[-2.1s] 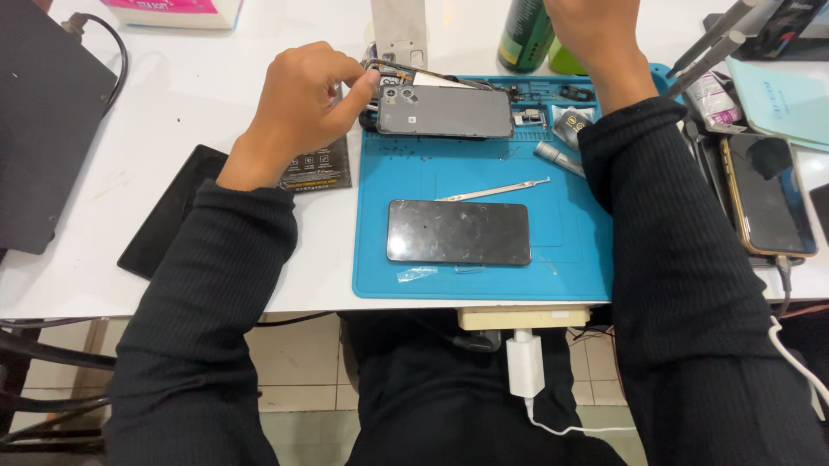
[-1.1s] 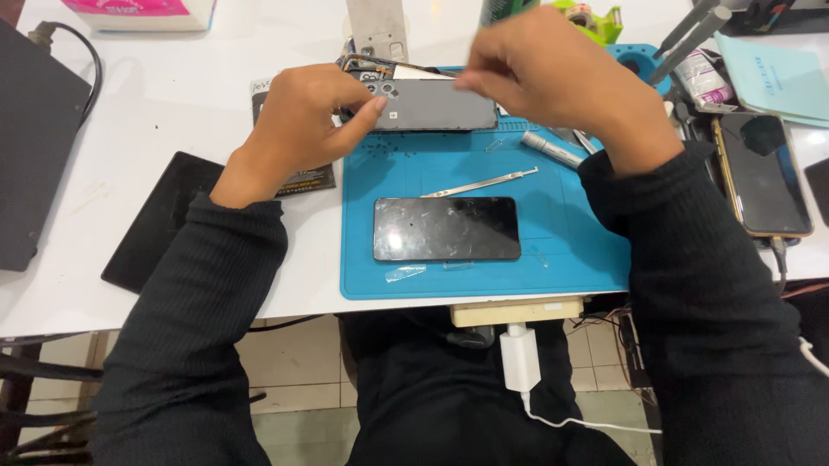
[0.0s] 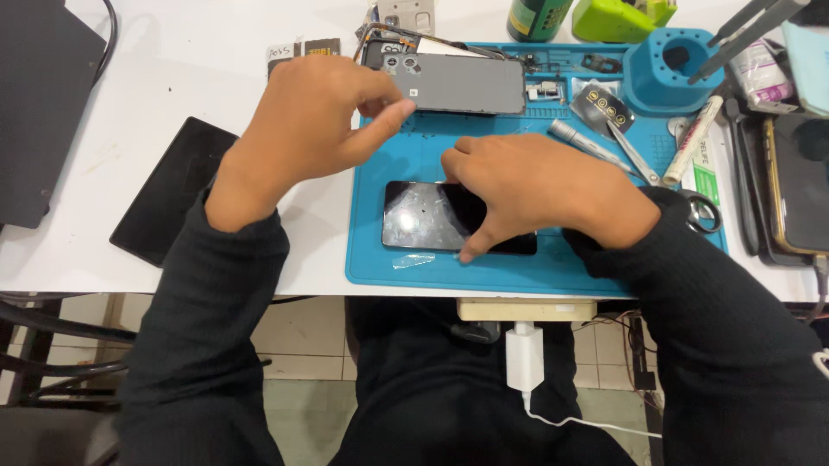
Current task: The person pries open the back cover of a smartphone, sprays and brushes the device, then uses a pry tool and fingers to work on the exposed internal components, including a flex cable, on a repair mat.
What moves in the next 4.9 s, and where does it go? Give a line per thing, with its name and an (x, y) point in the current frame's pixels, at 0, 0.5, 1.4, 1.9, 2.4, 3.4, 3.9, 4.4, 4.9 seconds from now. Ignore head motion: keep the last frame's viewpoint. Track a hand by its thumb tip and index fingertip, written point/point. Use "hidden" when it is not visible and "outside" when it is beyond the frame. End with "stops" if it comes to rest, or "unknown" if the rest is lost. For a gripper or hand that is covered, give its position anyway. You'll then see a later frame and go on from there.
grey phone back cover: (453, 84) (480, 125) (349, 121) (344, 127) (320, 134) (327, 139) (310, 146) (324, 168) (308, 159)
left hand: (399, 111)/(389, 108) (425, 112)/(389, 128) (370, 109)/(383, 110) (371, 124)/(379, 119) (347, 128)/(356, 128) (346, 136)/(352, 136) (326, 143)/(334, 140) (305, 123)/(321, 113) (293, 113)/(305, 102)
right hand: (469, 262)/(457, 178) (511, 118)/(536, 79) (412, 105)/(408, 95) (394, 90)/(397, 94) (376, 95)/(370, 97) (381, 87)/(371, 99) (370, 98)/(352, 108) (350, 110)/(347, 122) (340, 106)/(330, 113)

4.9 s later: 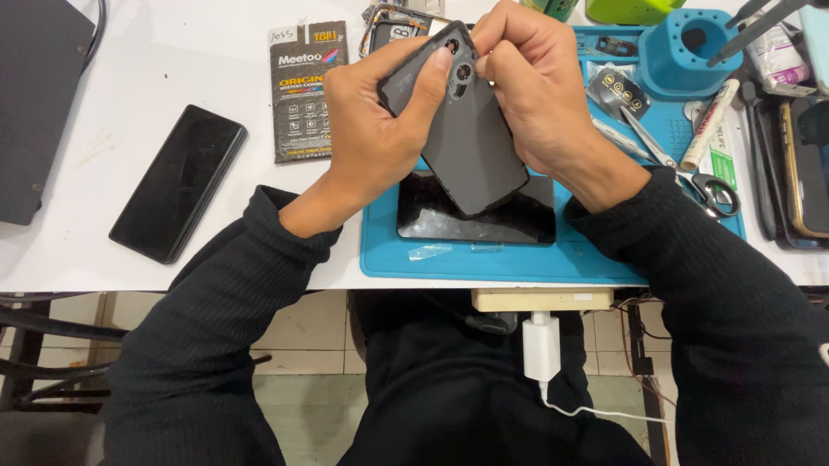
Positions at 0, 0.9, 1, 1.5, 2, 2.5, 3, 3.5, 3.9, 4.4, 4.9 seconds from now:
grey phone back cover: (456, 118) (441, 122) (432, 121) (433, 133) (450, 143) (437, 165) (430, 132) (434, 103) (442, 78) (462, 66) (470, 70)
metal pry tool: (522, 162) (522, 162) (522, 162) (522, 162) (522, 162) (522, 162) (522, 162) (510, 164) (516, 138) (523, 26) (512, 22)
left hand: (447, 59)/(451, 48) (423, 70)/(431, 59) (415, 68)/(423, 58) (422, 84)/(427, 80) (449, 84)/(454, 87) (451, 107)/(453, 106) (455, 117)/(468, 94) (458, 68)/(464, 52) (464, 56)/(467, 29) (482, 64)/(485, 53) (492, 62)/(495, 62)
right hand: (480, 57)/(474, 64) (473, 61)/(458, 71) (478, 66)/(457, 71) (461, 80)/(458, 87) (472, 78)/(471, 81) (480, 97)/(481, 102) (483, 75)/(478, 83) (550, 171)/(544, 155) (572, 158)/(579, 136) (587, 31)/(587, 13) (571, 39)/(567, 17)

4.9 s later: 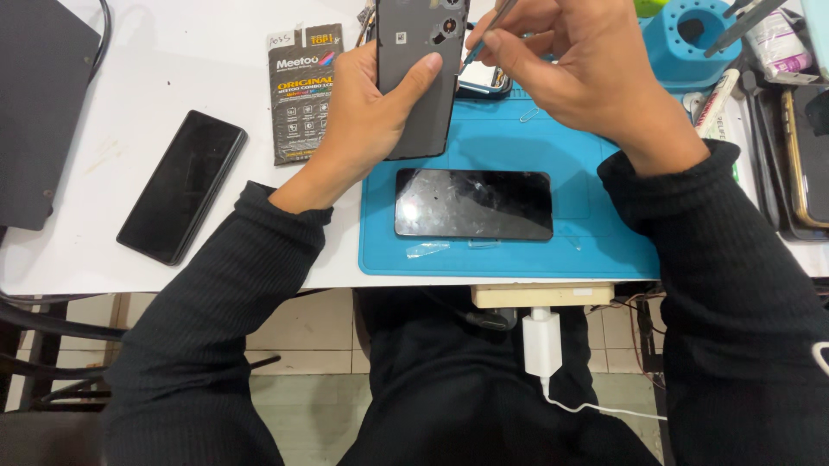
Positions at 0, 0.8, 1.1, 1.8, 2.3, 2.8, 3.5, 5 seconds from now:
grey phone back cover: (418, 69) (427, 69) (428, 66) (432, 72) (421, 57) (399, 49) (388, 52) (404, 68)
metal pry tool: (496, 22) (515, 17) (506, 17) (511, 22) (531, 9) (486, 23) (470, 39) (488, 21)
left hand: (436, 61)/(442, 61) (448, 65)/(453, 61) (446, 63)/(452, 59) (451, 63)/(457, 61) (441, 50)/(448, 43) (416, 30)/(419, 32) (409, 33)/(415, 54) (433, 40)/(430, 25)
right hand: (497, 38)/(491, 19) (517, 26)/(511, 34) (502, 33)/(501, 35) (515, 32)/(511, 41) (527, 18)/(521, 42) (444, 62)/(453, 54) (446, 57)/(459, 58) (459, 56)/(449, 54)

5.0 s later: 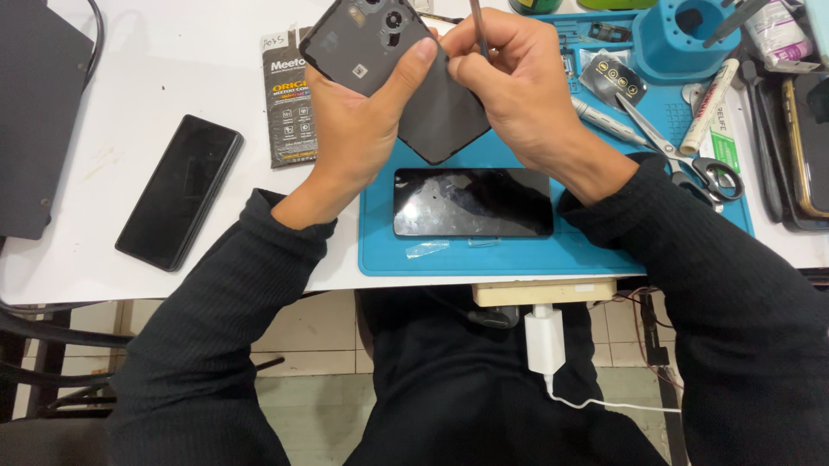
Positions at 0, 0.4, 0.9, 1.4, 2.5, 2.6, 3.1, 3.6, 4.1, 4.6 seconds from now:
grey phone back cover: (399, 75) (398, 82) (386, 73) (366, 70) (397, 80) (390, 78) (390, 82) (390, 81) (385, 82) (380, 73)
metal pry tool: (481, 28) (481, 35) (450, 74) (420, 111) (488, 38) (476, 35) stops
left hand: (427, 48)/(424, 33) (425, 55)/(420, 42) (411, 47)/(406, 40) (400, 49)/(395, 48) (421, 55)/(415, 44) (413, 53)/(409, 45) (412, 54)/(411, 48) (414, 54)/(414, 46) (406, 50)/(410, 39) (399, 50)/(400, 39)
right hand: (453, 61)/(444, 60) (446, 59)/(439, 63) (447, 59)/(445, 57) (444, 67)/(456, 74) (453, 62)/(446, 66) stops

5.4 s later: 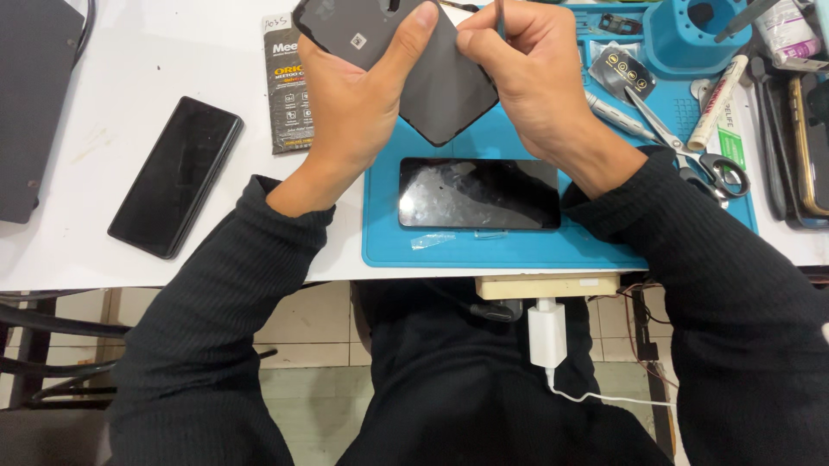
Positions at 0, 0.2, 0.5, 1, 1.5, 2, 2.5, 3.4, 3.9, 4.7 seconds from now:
grey phone back cover: (402, 52) (407, 56) (406, 52) (395, 55) (394, 54) (390, 53) (385, 49) (363, 41) (408, 53) (409, 53)
metal pry tool: (500, 17) (506, 19) (511, 18) (496, 25) (500, 22) (495, 23) (495, 28) (504, 21) (509, 18) outside
left hand: (424, 17)/(420, 21) (429, 24)/(426, 27) (428, 22)/(427, 24) (438, 30)/(415, 16) (436, 32)/(410, 14) (431, 31)/(410, 17) (425, 27)/(401, 13) (388, 14)/outside (442, 48)/(443, 21) (453, 52)/(452, 44)
right hand: (467, 39)/(460, 50) (475, 41)/(465, 52) (479, 46)/(466, 47) (465, 45)/(458, 51) (469, 45)/(462, 54) (464, 47)/(457, 50) (454, 44)/(453, 48) (468, 25)/(469, 50) (465, 39)/(464, 44) (492, 47)/(478, 61)

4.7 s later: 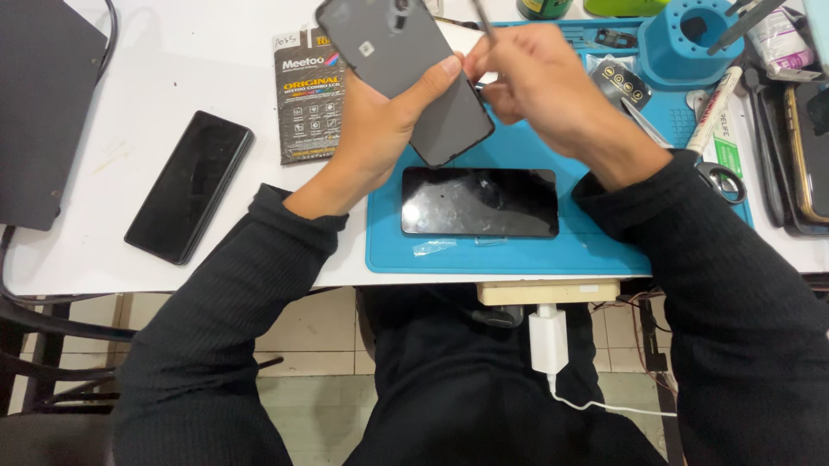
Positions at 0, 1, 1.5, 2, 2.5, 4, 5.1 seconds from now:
grey phone back cover: (407, 70) (447, 51) (448, 58) (453, 55) (452, 54) (451, 52) (408, 26)
metal pry tool: (483, 19) (533, 29) (528, 38) (535, 31) (536, 31) (530, 32) (514, 6)
left hand: (448, 69)/(447, 61) (471, 83)/(470, 78) (475, 82)/(472, 83) (480, 85)/(478, 86) (479, 85)/(478, 79) (483, 83)/(478, 82) (454, 40)/(460, 30)
right hand: (486, 63)/(473, 77) (503, 61)/(492, 62) (504, 65)/(494, 66) (515, 55)/(506, 58) (516, 52)/(506, 55) (505, 63)/(495, 66) (486, 55)/(486, 63)

